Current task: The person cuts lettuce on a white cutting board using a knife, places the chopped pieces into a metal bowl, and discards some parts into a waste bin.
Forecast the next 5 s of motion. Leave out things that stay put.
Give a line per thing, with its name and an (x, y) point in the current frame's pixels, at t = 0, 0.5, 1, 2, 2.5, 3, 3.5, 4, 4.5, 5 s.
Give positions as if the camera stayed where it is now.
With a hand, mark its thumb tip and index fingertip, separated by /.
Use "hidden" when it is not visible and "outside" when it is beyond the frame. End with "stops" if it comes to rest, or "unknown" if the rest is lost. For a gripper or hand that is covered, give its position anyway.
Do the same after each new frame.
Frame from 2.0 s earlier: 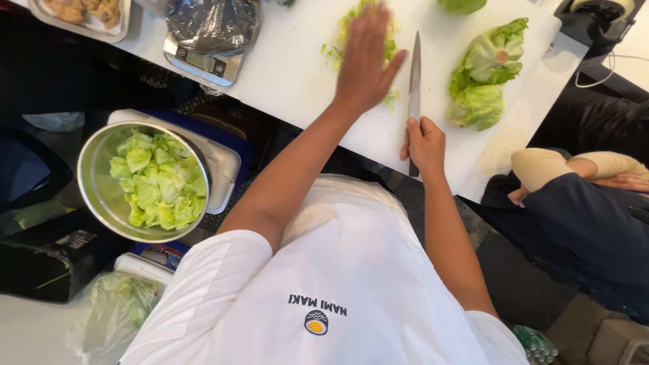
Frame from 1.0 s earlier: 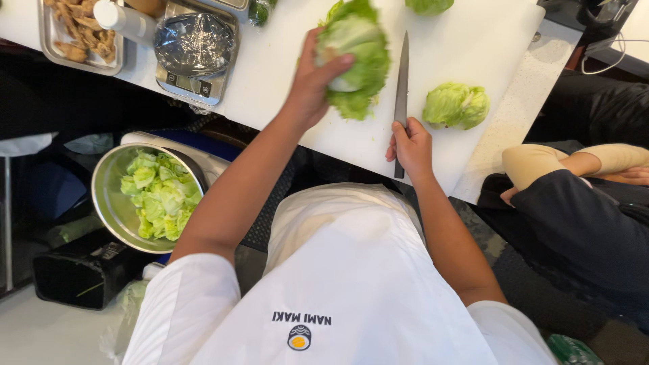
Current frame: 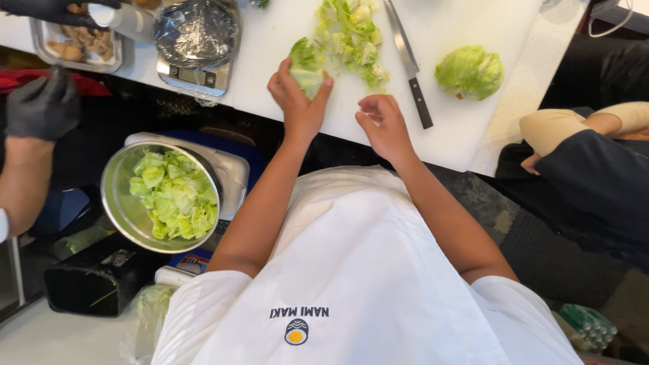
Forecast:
leafy lettuce head: (308, 69) (316, 76) (328, 84) (377, 75) (366, 78) (372, 80) (365, 80) (379, 69) (371, 74) (353, 100)
loose outer lettuce leaves: hidden hidden hidden (185, 114) (185, 114) (185, 114) (185, 114) (185, 114) (185, 114) (227, 106)
left hand: (328, 82)/(287, 60) (295, 67)/(281, 53) (291, 56)/(305, 73) (318, 60)/(290, 32) (328, 64)/(329, 61) (323, 59)/(307, 64) (300, 70)/(305, 51) (320, 84)/(323, 74) (313, 91)/(319, 88) (291, 78)/(288, 76)
right hand: (358, 119)/(362, 104) (321, 107)/(337, 60) (326, 101)/(337, 62) (390, 96)/(384, 49) (376, 102)/(380, 62) (380, 100)/(384, 59) (372, 102)/(378, 62) (388, 78)/(368, 50) (382, 83)/(361, 59) (348, 103)/(337, 70)

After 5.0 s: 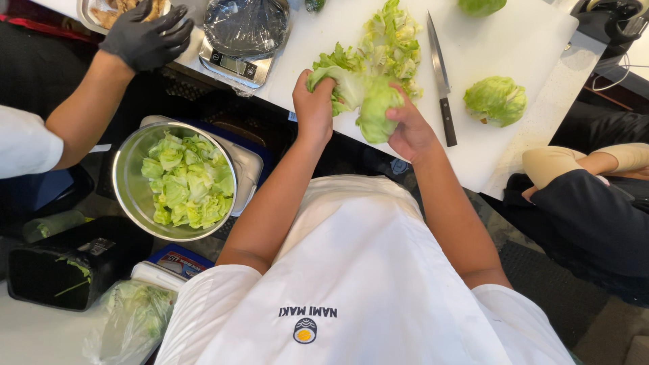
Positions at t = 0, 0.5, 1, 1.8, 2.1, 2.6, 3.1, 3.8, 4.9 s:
leafy lettuce head: (380, 112) (493, 46) (494, 9) stops
pile of lettuce scraps: (392, 46) (392, 46) (392, 46) outside outside (360, 1) (334, 6) (74, 189) (105, 242)
loose outer lettuce leaves: (337, 77) (330, 72) (340, 71) outside hidden hidden hidden hidden hidden
left hand: (333, 79)/(330, 77) (323, 76)/(309, 58) (353, 118)/(324, 50) (383, 24)/outside (385, 19)/outside (369, 16)/outside (328, 37)/outside (5, 294)/outside outside
right hand: (390, 109)/(379, 79) (465, 60)/(505, 32) (387, 106)/(428, 73) outside outside outside outside outside outside

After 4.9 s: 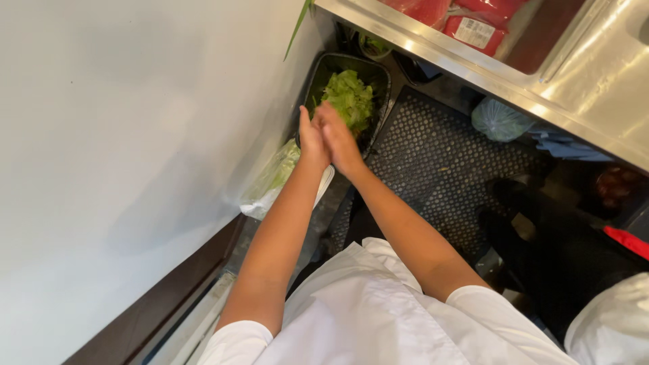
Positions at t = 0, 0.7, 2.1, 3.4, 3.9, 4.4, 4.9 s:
left hand: (300, 106)/(328, 105) (368, 229)/(372, 229) outside outside outside outside outside
right hand: (328, 128)/(321, 110) (445, 242)/(438, 232) outside outside outside outside outside

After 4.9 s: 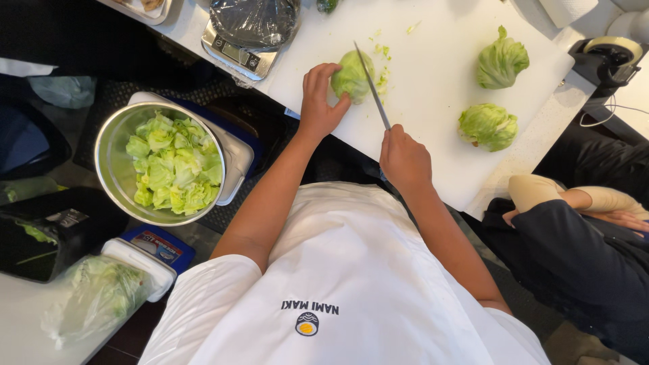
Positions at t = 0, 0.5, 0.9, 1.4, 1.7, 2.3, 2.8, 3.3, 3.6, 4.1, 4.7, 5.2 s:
kitchen knife with black handle: (379, 103) (377, 107) (367, 108) (358, 95) (366, 103) (374, 89) (374, 138) (379, 145) (386, 128) (384, 123) (393, 121) (380, 143)
lettuce half: hidden hidden hidden hidden hidden (331, 95) (336, 85) (340, 85) (340, 79) (340, 80) (327, 53) (296, 52)
left hand: (346, 96)/(339, 67) (334, 91)/(325, 74) (341, 96)/(333, 78) (338, 92)/(330, 76) (337, 89)/(328, 73) (332, 101)/(315, 88) (335, 86)/(328, 69) (335, 84)/(328, 65) (338, 75)/(340, 58) (338, 75)/(339, 59) (323, 51)/(317, 34) (284, 54)/(282, 47)
right hand: (385, 134)/(394, 143) (383, 136)/(393, 147) (374, 134)/(384, 141) (366, 124)/(371, 123) (379, 135)/(381, 135) (381, 109)/(390, 115) (391, 160)/(401, 167) (404, 174)/(408, 175) (409, 152)/(419, 157) (410, 150)/(419, 156) (415, 146)/(424, 150) (398, 159)/(408, 169)

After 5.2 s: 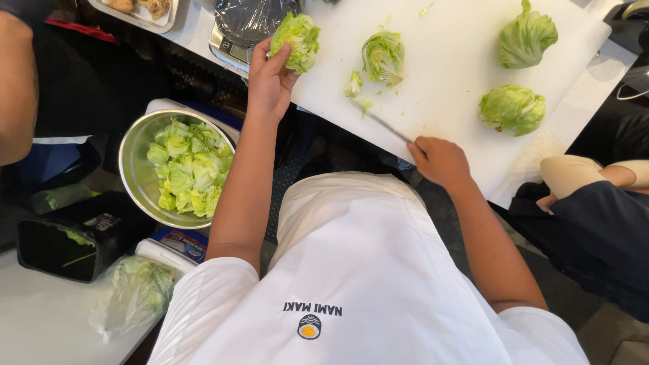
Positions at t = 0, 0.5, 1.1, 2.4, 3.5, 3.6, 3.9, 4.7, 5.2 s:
kitchen knife with black handle: (391, 130) (381, 112) (405, 104) (407, 104) (374, 99) (374, 99) (404, 136) (461, 70) (455, 84)
lettuce half: (296, 43) (295, 51) (346, 76) (357, 76) (356, 56) (358, 54) (361, 59) (313, 49) (165, 155)
small lettuce core piece: (353, 84) (358, 67) (389, 39) stops
left hand: (284, 46)/(281, 39) (288, 56)/(278, 46) (334, 102)/(314, 56) (368, 97)/(348, 57) (362, 102)/(374, 81) (363, 102)/(379, 85) (365, 107)/(383, 72) (321, 52)/(317, 34) (183, 150)/(160, 146)
right hand: (410, 145)/(421, 154) (394, 129)/(402, 141) (414, 129)/(423, 138) (416, 133)/(425, 141) (383, 119)/(389, 121) (385, 121)/(390, 122) (425, 161)/(433, 162) (442, 97)/(438, 109) (442, 104)/(439, 114)

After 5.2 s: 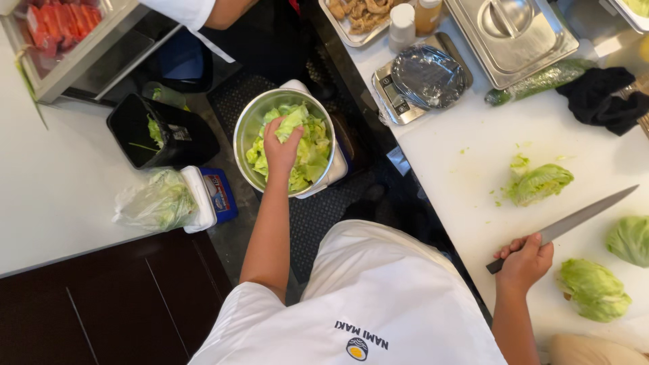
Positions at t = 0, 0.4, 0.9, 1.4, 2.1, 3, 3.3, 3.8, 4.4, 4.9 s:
kitchen knife with black handle: (561, 226) (552, 222) (570, 221) (558, 223) (490, 208) (498, 221) (492, 201) (493, 217) (515, 223) (486, 201)
lettuce half: (540, 184) (540, 184) (540, 184) (514, 159) (472, 144) (482, 145) (488, 148) (500, 137) (484, 169) (474, 166)
left hand: (305, 129)/(290, 114) (310, 108)/(292, 89) (557, 166)/(564, 135) (520, 169)/(525, 144) (485, 142)/(469, 139) (479, 146)/(491, 130) (489, 149)/(503, 136) (499, 141)/(508, 128) (465, 191)/(494, 176) (458, 166)/(500, 165)
right hand: (537, 234)/(528, 240) (530, 232)/(521, 238) (554, 231)/(534, 235) (541, 233)/(527, 241) (488, 236)/(493, 249) (503, 253)/(510, 262) (494, 233)/(500, 240) (492, 246)/(496, 253) (505, 243)/(504, 258) (483, 232)/(486, 240)

